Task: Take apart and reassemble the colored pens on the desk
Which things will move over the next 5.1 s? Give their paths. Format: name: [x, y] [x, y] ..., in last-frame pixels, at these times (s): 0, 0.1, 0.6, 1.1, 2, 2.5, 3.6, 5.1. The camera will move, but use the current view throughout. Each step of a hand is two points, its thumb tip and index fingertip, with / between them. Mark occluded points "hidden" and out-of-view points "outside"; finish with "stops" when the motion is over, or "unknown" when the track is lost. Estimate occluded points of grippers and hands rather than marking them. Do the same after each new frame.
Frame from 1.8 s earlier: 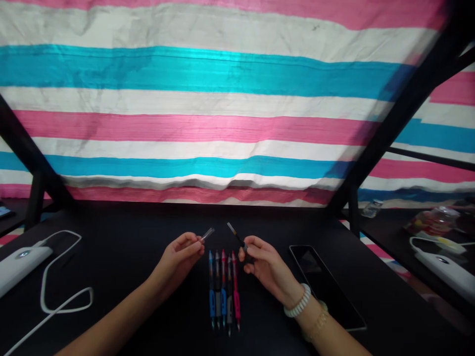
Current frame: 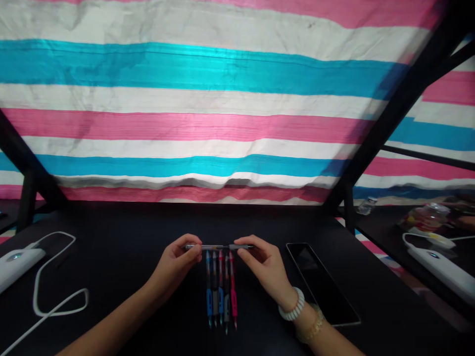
clear pen with gray grip: [219, 247] [219, 247] [219, 248] [215, 245] [215, 248] [218, 252] [207, 255] [189, 274]
left hand: [202, 245]/[201, 245] [203, 246]/[201, 246] [204, 248]/[200, 250] [202, 244]/[198, 245] [202, 245]/[198, 246] [203, 249]/[199, 249] [194, 242]/[195, 239] [194, 240]/[188, 230]
right hand: [239, 249]/[234, 244] [240, 248]/[231, 243] [239, 247]/[240, 248] [241, 249]/[235, 240] [241, 247]/[241, 263] [240, 250]/[240, 265] [229, 256]/[226, 282] [234, 248]/[227, 262]

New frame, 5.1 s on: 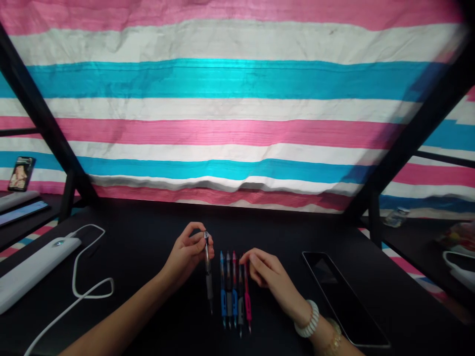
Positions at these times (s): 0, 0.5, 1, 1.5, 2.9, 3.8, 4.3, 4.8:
clear pen with gray grip: [209, 272] [200, 270] [182, 271] [176, 274] [190, 253] stops
clear pen with blue grip and blue clicker: [223, 290] [223, 290] [223, 290] [223, 290] [222, 293] [227, 269] [224, 271] [225, 268]
left hand: [210, 240]/[205, 230] [206, 238]/[199, 229] [199, 239]/[197, 231] [188, 245]/[193, 238] [221, 278]/[226, 282] [218, 268]/[217, 272] [215, 270]/[212, 280] [219, 269]/[222, 266]
right hand: [249, 251]/[241, 265] [248, 252]/[242, 265] [247, 251]/[242, 264] [249, 251]/[244, 262] [251, 247]/[245, 259] [240, 267]/[241, 283] [240, 269]/[238, 283] [241, 271]/[235, 274]

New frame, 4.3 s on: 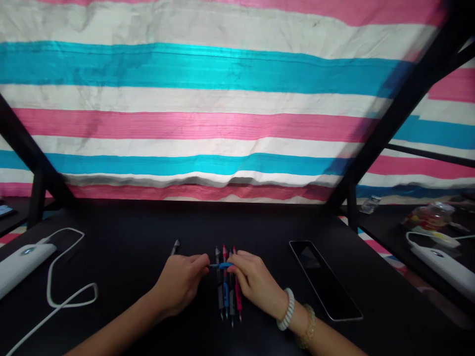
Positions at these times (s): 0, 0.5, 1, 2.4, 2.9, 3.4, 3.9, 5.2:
clear pen with blue grip and blue clicker: [214, 266] [215, 262] [214, 270] [216, 261] [216, 259] [218, 261] [223, 254] [232, 240]
left hand: [205, 265]/[203, 276] [209, 264]/[212, 261] [212, 272]/[205, 276] [211, 264]/[210, 259] [207, 263]/[207, 262] [208, 261]/[210, 260] [203, 255]/[212, 242] [201, 248]/[201, 241]
right hand: [230, 263]/[228, 276] [231, 264]/[226, 267] [234, 269]/[230, 277] [230, 254]/[231, 266] [229, 259]/[230, 257] [231, 254]/[231, 263] [232, 257]/[236, 256] [257, 245]/[256, 243]

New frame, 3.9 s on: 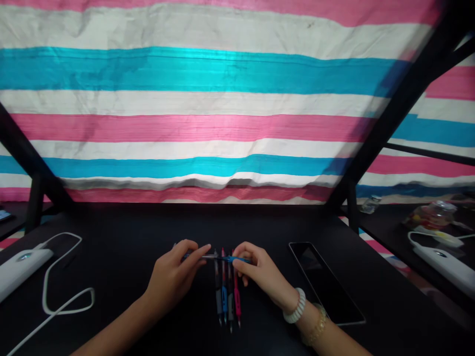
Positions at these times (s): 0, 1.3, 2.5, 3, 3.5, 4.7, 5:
clear pen with blue grip and blue clicker: [220, 257] [230, 243] [222, 247] [218, 254] [217, 255] [214, 251] [213, 253]
left hand: [200, 258]/[210, 246] [199, 251]/[199, 244] [201, 254]/[197, 247] [203, 258]/[198, 255] [204, 259]/[199, 256] [201, 255]/[197, 253] [200, 254]/[196, 252]
right hand: [230, 261]/[235, 259] [255, 248]/[254, 245] [247, 249]/[246, 248] [238, 256]/[234, 251] [237, 256]/[234, 254] [239, 254]/[235, 245] [237, 255]/[236, 264]

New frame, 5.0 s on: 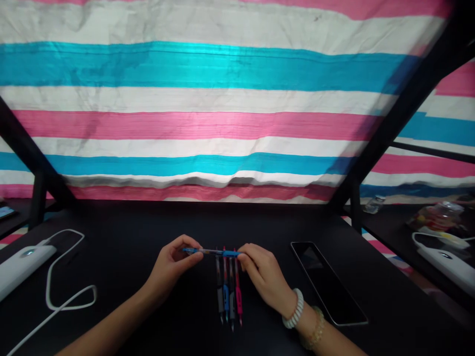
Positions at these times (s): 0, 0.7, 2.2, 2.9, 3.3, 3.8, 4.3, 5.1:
clear pen with blue grip and blue clicker: [215, 252] [215, 254] [211, 251] [205, 253] [209, 254] [205, 261] [198, 258] [179, 259]
left hand: [202, 253]/[198, 250] [202, 254]/[197, 250] [196, 246]/[187, 234] [193, 241]/[182, 234] [199, 226]/[192, 218] [198, 231]/[194, 224] [193, 228]/[189, 220] [191, 229]/[187, 223]
right hand: [239, 254]/[238, 263] [239, 253]/[242, 268] [233, 251]/[239, 272] [224, 268]/[231, 285] [235, 254]/[231, 262] [238, 251]/[234, 262] stops

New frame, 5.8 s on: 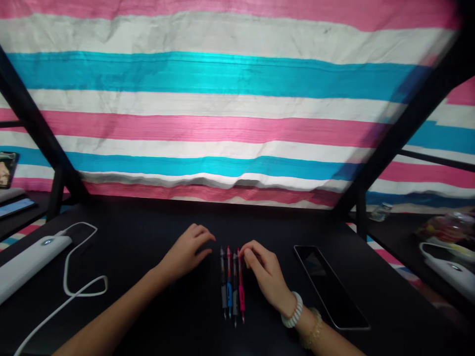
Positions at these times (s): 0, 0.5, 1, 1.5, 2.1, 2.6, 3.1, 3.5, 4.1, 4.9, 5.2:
clear pen with blue grip and blue clicker: [187, 250] [189, 240] stops
clear pen with gray grip: [223, 283] [224, 270] [226, 260] [224, 260] [222, 256] [221, 258] [225, 258] [223, 262] [224, 255] stops
left hand: [209, 248]/[215, 242] [216, 258]/[222, 264] [217, 261]/[219, 265] [218, 262]/[215, 273] [216, 258]/[217, 261] [213, 258]/[212, 266] [219, 260]/[219, 262] [218, 263]/[213, 272] [217, 257]/[217, 258] stops
right hand: [245, 248]/[241, 258] [247, 244]/[240, 256] [239, 261]/[234, 266] [237, 262]/[231, 267] [241, 252]/[239, 269] [239, 255]/[237, 270] [240, 260]/[233, 265] [241, 261]/[233, 266] [235, 258]/[235, 257] [236, 255]/[238, 259] [237, 254]/[238, 258]

